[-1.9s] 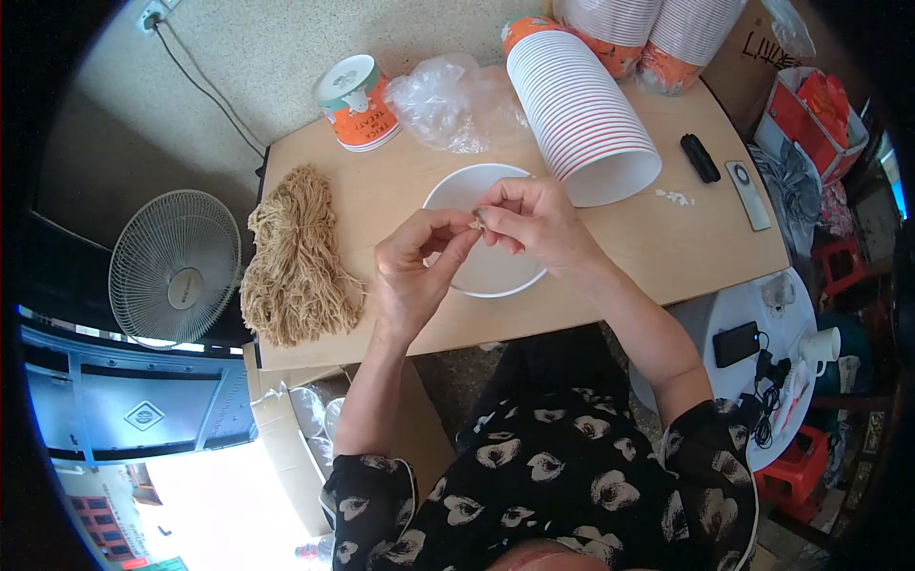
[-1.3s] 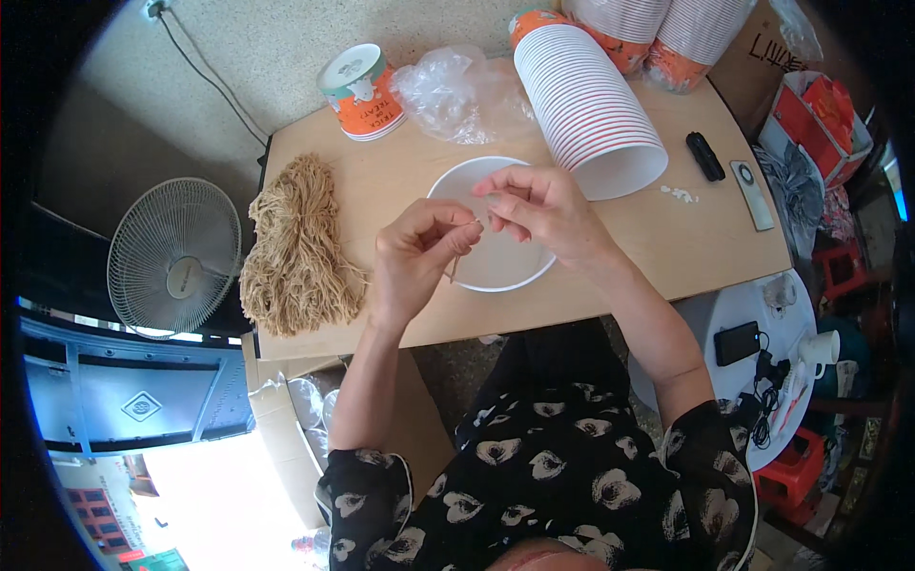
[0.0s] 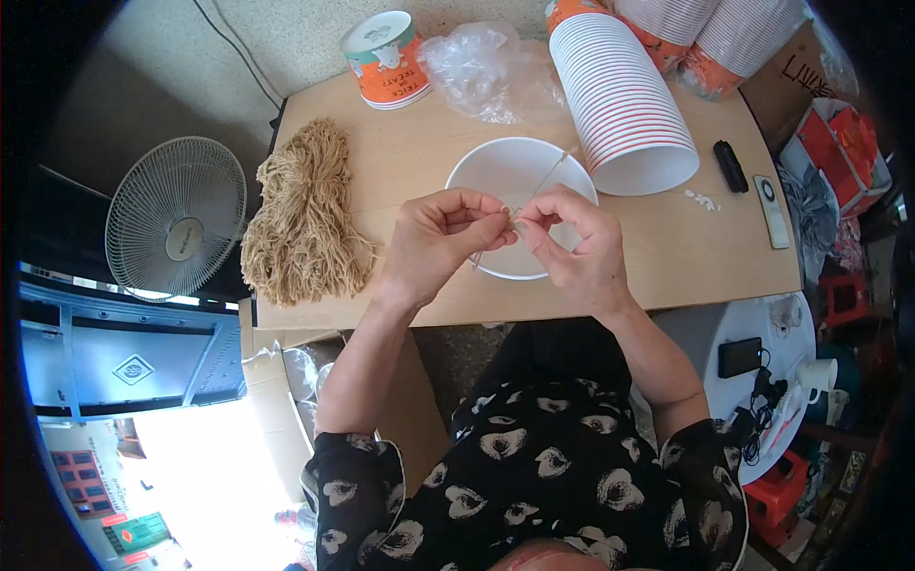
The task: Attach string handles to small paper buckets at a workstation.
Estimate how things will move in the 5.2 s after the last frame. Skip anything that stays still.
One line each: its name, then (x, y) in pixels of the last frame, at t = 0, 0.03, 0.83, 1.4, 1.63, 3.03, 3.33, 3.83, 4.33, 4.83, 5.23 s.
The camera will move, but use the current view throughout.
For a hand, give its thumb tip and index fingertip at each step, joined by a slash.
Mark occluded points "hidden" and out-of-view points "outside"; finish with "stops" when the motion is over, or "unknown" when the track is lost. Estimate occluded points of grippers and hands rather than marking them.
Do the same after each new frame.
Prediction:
orange paper bucket with white inside: (520, 200) (520, 200) (520, 200) (520, 200) (520, 200) (517, 221) (528, 216) (529, 218) (500, 239) (472, 252) (453, 228)
piece of tan string: (513, 223) (514, 223) (520, 219) (521, 220) (513, 224) (536, 236) (531, 226) (576, 204) (571, 173) (545, 225) (532, 213)
left hand: (498, 220)/(502, 212) (500, 220)/(503, 213) (507, 229)/(510, 222) (510, 232)/(512, 227) (504, 230)/(503, 227) (512, 241)/(520, 205) (523, 240)/(524, 226) (461, 220)/(460, 208) (462, 207)/(465, 176) (431, 216)/(430, 179) (346, 226)/(422, 205)
right hand: (524, 228)/(527, 221) (525, 228)/(528, 220) (532, 220)/(524, 216) (527, 217)/(521, 204) (524, 227)/(518, 215) (551, 196)/(550, 199) (556, 217)/(556, 208) (620, 206)/(611, 204) (619, 185)/(605, 176) (473, 188)/(492, 165) (458, 146)/(469, 144)

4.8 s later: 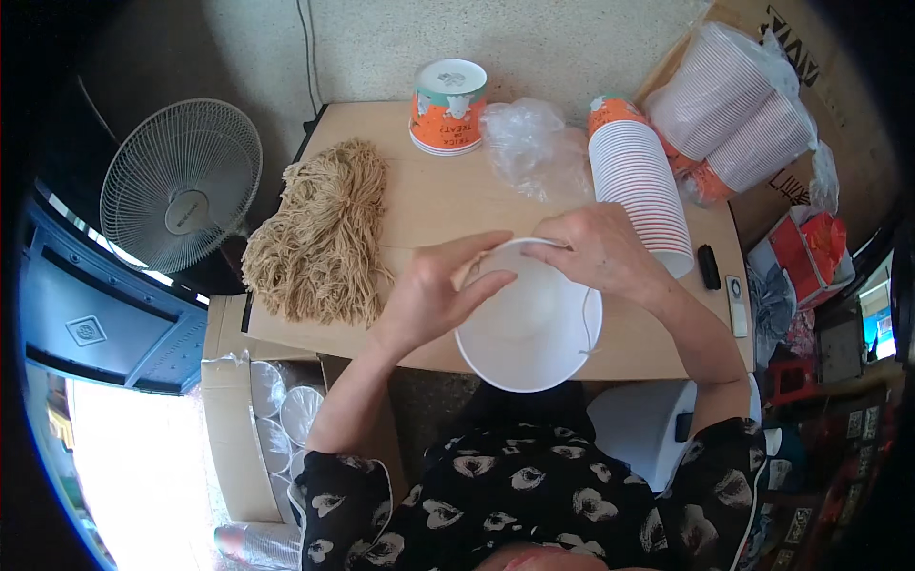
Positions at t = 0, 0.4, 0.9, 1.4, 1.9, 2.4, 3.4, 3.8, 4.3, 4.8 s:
orange paper bucket with white inside: (529, 314) (509, 290) (426, 186) (441, 49) (458, 85) (457, 95) (467, 108) stops
piece of tan string: (585, 303) (578, 291) (530, 157) hidden hidden hidden hidden hidden hidden hidden
crumpled clear plastic bag: (535, 148) (535, 148) (535, 148) (535, 148) (547, 179) (541, 175) (559, 119) stops
left hand: (498, 275)/(505, 243) (393, 259)/(459, 257) (348, 204)/(376, 179) (458, 75)/(416, 29) (480, 100)/(446, 59) (474, 113)/(442, 77) (515, 108)/(506, 87) (818, 454)/(787, 449) (816, 531)/(812, 532) (555, 426)/(555, 396)
right hand: (533, 259)/(551, 243) (531, 221)/(537, 220) (541, 153)/(534, 143) (502, 64)/(496, 64) (538, 168)/(533, 147) (542, 215)/(529, 180) (653, 136)/(649, 116) (827, 413)/(821, 414) (762, 457)/(754, 459) (761, 447)/(752, 452)

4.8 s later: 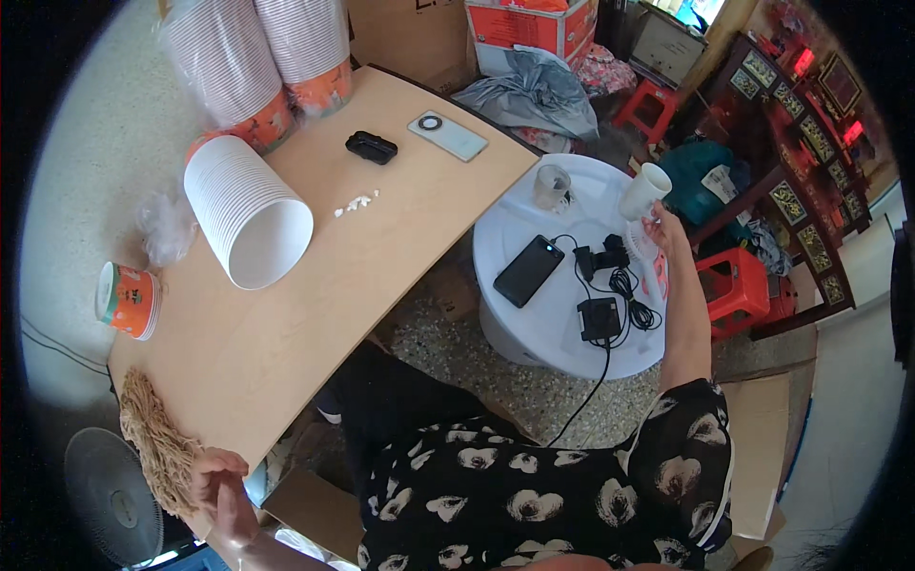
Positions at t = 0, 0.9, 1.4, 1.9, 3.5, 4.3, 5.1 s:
white mug: (645, 191) (369, 424) (288, 519) (287, 545) (641, 153) (646, 194) (646, 193)
left hand: (227, 489)/(224, 463) (301, 444)/(305, 439) (298, 457)/(300, 450) (298, 457)/(301, 451) (315, 437)/(319, 434) (327, 455)/(330, 450) (331, 465)/(330, 458)
right hand: (655, 196)/(652, 210) (512, 362)/(525, 374) (425, 531)/(440, 494) (450, 567)/(454, 527) (677, 178)/(672, 197) (663, 202)/(659, 216) (648, 274)/(652, 276)

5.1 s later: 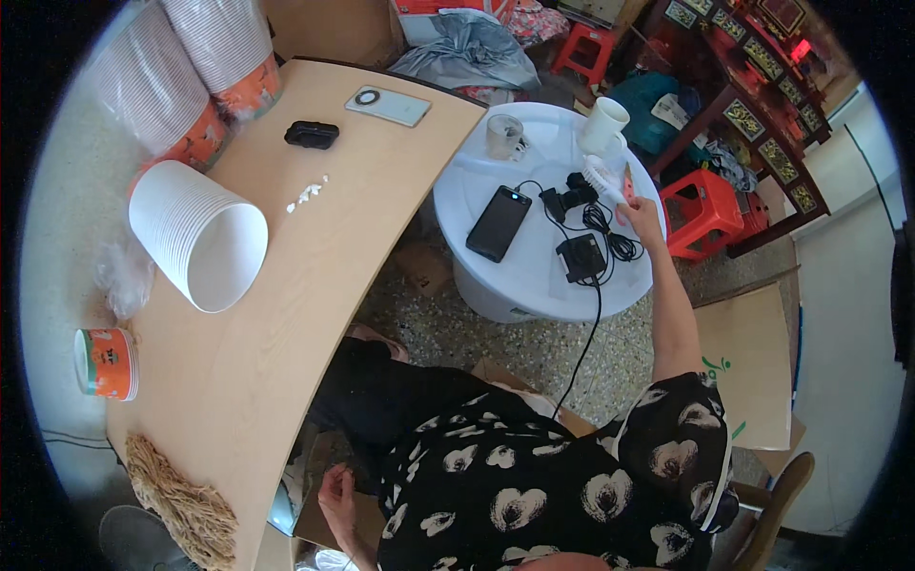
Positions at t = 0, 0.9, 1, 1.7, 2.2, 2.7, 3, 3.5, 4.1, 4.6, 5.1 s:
white handheld fan: (605, 180) (560, 136) (560, 136) (560, 136) (560, 136) (560, 136) (560, 136) (560, 136) hidden hidden hidden
black clip mount with cable: (569, 196) (568, 196) (567, 198) (617, 196) (607, 200) (607, 200) (607, 200) (607, 200) (607, 200) hidden hidden
orange paper bucket with white inside: (226, 257) (226, 257) (226, 257) (226, 257) (226, 257) (226, 257) (226, 257) (227, 255) (207, 338) (192, 431) (191, 446)
left hand: (347, 473)/(344, 466) (350, 459)/(347, 450) (348, 456)/(346, 446) (350, 459)/(348, 447) (350, 455)/(347, 445) (312, 438)/(312, 429) (220, 330)/(210, 330) (210, 293)/(201, 297) (194, 368)/(180, 363) (185, 450)/(181, 442) (209, 508)/(206, 507)
right hand: (620, 207)/(624, 208) (576, 202)/(572, 182) (579, 214)/(572, 191) (637, 195)/(640, 176) (667, 171)/(668, 163) (386, 244)/(376, 245) (282, 229)/(279, 220) (261, 204)/(268, 196) (220, 284)/(196, 250) unknown

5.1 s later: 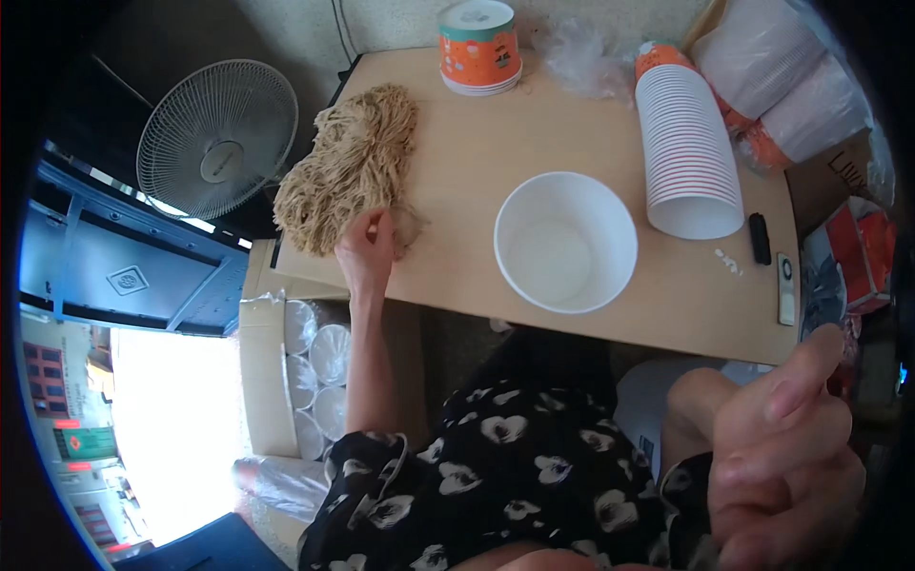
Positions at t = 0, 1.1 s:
piece of tan string: (406, 217) (466, 294)
left hand: (387, 218)/(383, 212) (501, 379)/(501, 374)
right hand: outside (497, 313)/(482, 325)

